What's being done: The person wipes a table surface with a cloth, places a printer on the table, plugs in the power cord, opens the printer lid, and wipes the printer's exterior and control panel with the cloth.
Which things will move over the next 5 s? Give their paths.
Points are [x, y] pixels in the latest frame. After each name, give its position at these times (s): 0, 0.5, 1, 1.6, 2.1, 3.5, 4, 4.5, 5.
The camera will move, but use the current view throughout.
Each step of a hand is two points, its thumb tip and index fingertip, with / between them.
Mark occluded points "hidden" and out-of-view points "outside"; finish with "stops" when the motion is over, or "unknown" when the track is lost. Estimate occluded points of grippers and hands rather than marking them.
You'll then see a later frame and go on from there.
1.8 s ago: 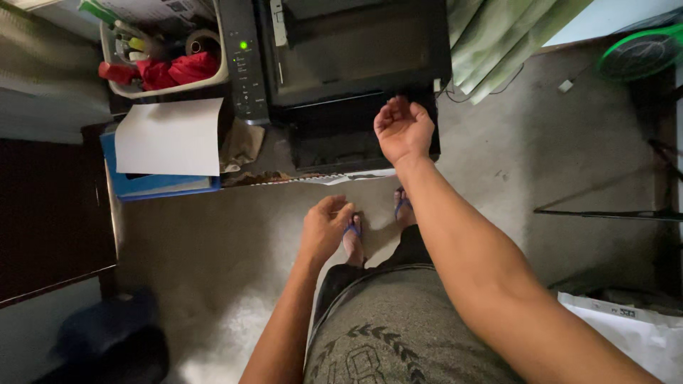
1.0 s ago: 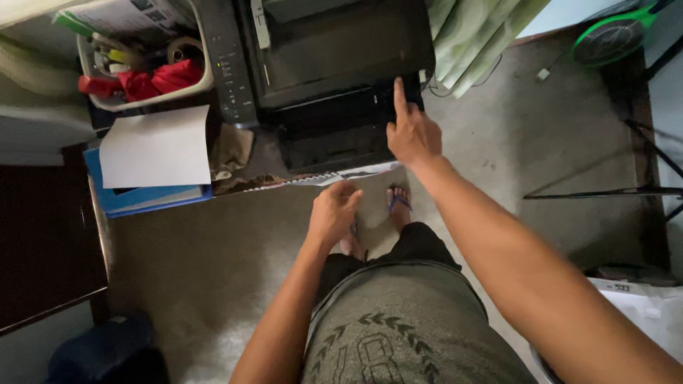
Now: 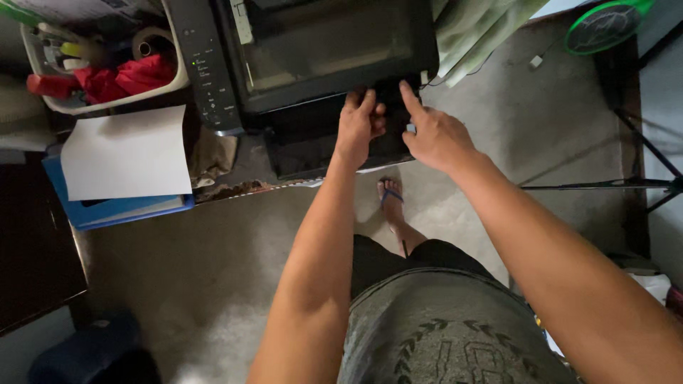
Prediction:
black printer front flap: [326, 153] [326, 153] [326, 153] [326, 153] [326, 153] [326, 153] [348, 147] [333, 113] [333, 114]
left hand: [372, 91]/[373, 90] [371, 91]/[373, 93] [374, 145]/[369, 140] [331, 169]/[334, 171] [342, 168]/[342, 167] [395, 107]/[389, 112] [329, 154]/[333, 156] [300, 125]/[312, 120] [311, 126]/[313, 122]
right hand: [408, 135]/[407, 80] [411, 132]/[408, 78] [413, 134]/[415, 74] [400, 158]/[404, 148] [396, 141]/[396, 97] [416, 134]/[414, 123] [393, 193]/[396, 197] [389, 200]/[387, 199] [377, 137]/[375, 133]

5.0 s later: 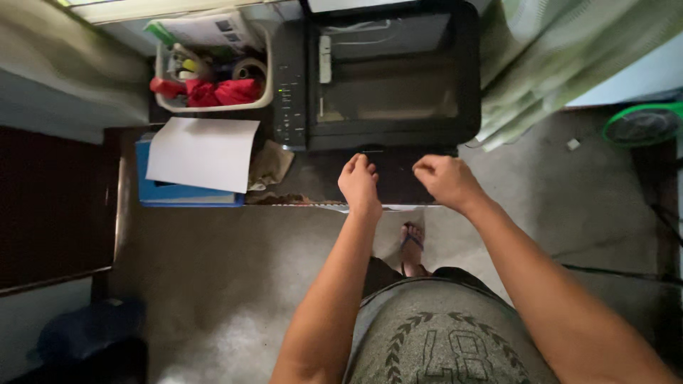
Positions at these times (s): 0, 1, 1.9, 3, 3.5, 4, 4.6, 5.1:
left hand: [362, 153]/[364, 150] [264, 100]/[258, 96] [263, 76]/[268, 62] [254, 70]/[263, 64] [271, 85]/[269, 74] [309, 122]/[306, 107] [362, 170]/[356, 153] [355, 183]/[344, 167]
right hand: [417, 172]/[416, 169] [327, 120]/[333, 106] [291, 113]/[297, 97] [288, 100]/[293, 84] [309, 107]/[316, 92] [429, 107]/[439, 90] [458, 128]/[461, 110] [457, 139]/[459, 117]

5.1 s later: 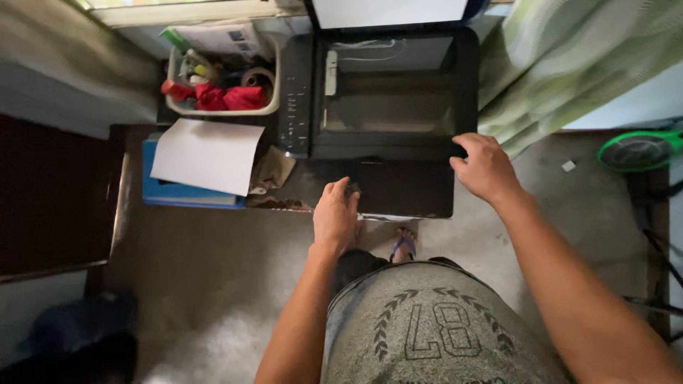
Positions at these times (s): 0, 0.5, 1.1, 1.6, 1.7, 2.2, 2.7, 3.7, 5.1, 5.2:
beige cloth: [272, 171] [272, 171] [272, 171] [272, 171] [268, 168] [275, 220] [285, 182] [261, 159] [271, 155] [280, 150]
left hand: [355, 195]/[345, 179] [295, 208]/[293, 209] [275, 210]/[272, 193] [270, 200]/[270, 199] [266, 194]/[268, 196] [250, 194]/[250, 182] [284, 186]/[289, 177] [260, 158]/[256, 150] [275, 153]/[275, 143] [283, 154]/[281, 143]
right hand: [454, 158]/[457, 138] [400, 168]/[402, 151] [317, 196]/[322, 180] [323, 210]/[333, 197] [320, 210]/[330, 197] [281, 200]/[280, 185] [282, 206]/[279, 198] [321, 194]/[318, 193] [329, 192]/[329, 193] [329, 192]/[329, 192]

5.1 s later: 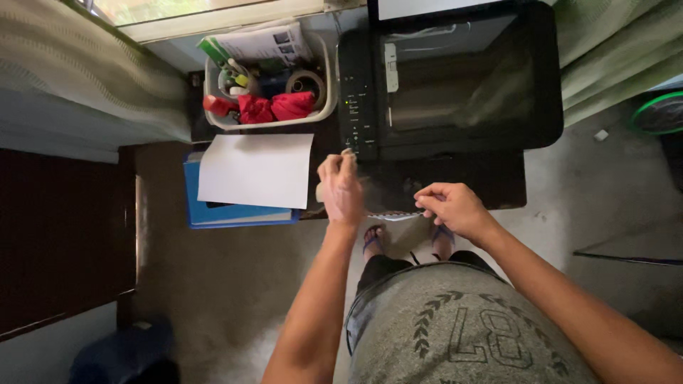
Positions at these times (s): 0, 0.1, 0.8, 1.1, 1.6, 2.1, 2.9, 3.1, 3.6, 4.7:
beige cloth: [344, 165] [354, 159] [352, 177] [335, 135] [341, 144] [336, 81] [344, 151] [367, 171] [430, 200] [550, 102]
left hand: [351, 163]/[350, 152] [361, 163]/[358, 151] [347, 163]/[342, 150] [340, 137]/[335, 124] [345, 148]/[341, 133] [340, 94]/[341, 81] [350, 168]/[348, 148] [366, 179]/[371, 166] [423, 178]/[421, 174] [473, 186]/[465, 185]
right hand: [420, 199]/[415, 199] [419, 199]/[414, 199] [415, 193]/[411, 191] [411, 193]/[408, 193] [408, 197]/[406, 197] [418, 207]/[415, 207] [420, 201]/[417, 201] [427, 198]/[422, 196] [471, 180]/[463, 176] [571, 114]/[557, 105]

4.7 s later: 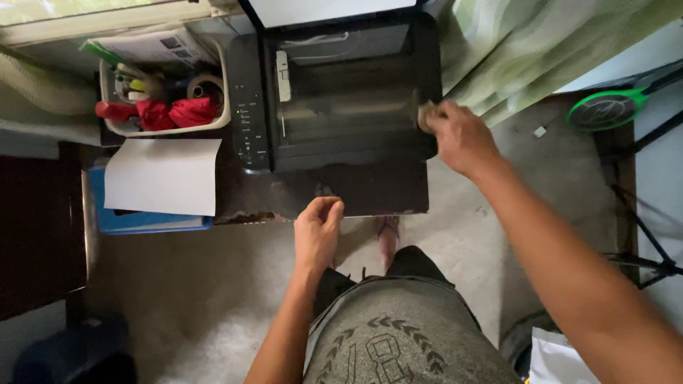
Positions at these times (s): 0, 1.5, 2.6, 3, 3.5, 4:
beige cloth: [429, 116] [320, 147] [269, 176] [420, 174] [268, 207] [292, 231]
left hand: [339, 204]/[337, 201] [259, 222]/[262, 219] [233, 237]/[238, 233] [231, 237]/[235, 233] [273, 235]/[266, 197] [296, 216]/[289, 215]
right hand: [440, 131]/[428, 121] [321, 164]/[320, 151] [280, 193]/[272, 179] [420, 171]/[423, 168] [268, 227]/[271, 214] [361, 198]/[361, 205]

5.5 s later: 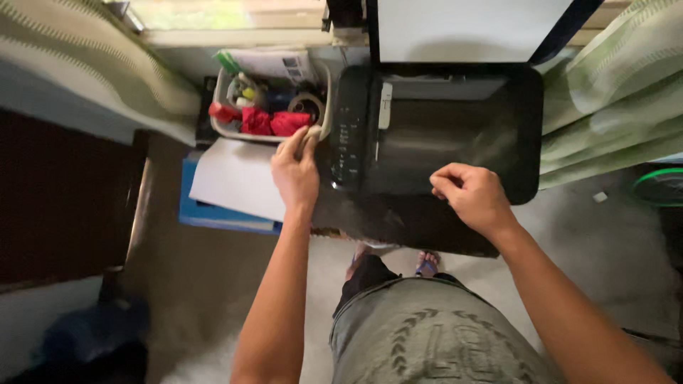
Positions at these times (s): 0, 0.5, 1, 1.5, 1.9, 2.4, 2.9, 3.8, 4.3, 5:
beige cloth: [315, 132] [318, 89] [346, 65] [330, 89] [328, 115] [328, 166] [344, 180] [346, 181] [395, 183] [387, 155]
left hand: [313, 139]/[306, 129] [359, 94]/[362, 78] [346, 70]/[353, 69] [330, 98]/[335, 97] [327, 124]/[333, 120] [328, 175]/[330, 169] [345, 184]/[343, 182] [338, 167]/[344, 170] [314, 125]/[312, 127] [329, 119]/[342, 107]
right hand: [435, 180]/[433, 182] [410, 167]/[414, 164] [398, 167]/[403, 164] [396, 172]/[402, 169] [404, 181]/[409, 178] [404, 198]/[406, 195] [396, 213]/[396, 208] [366, 176]/[369, 160] [382, 165]/[394, 154] [379, 162]/[387, 138]

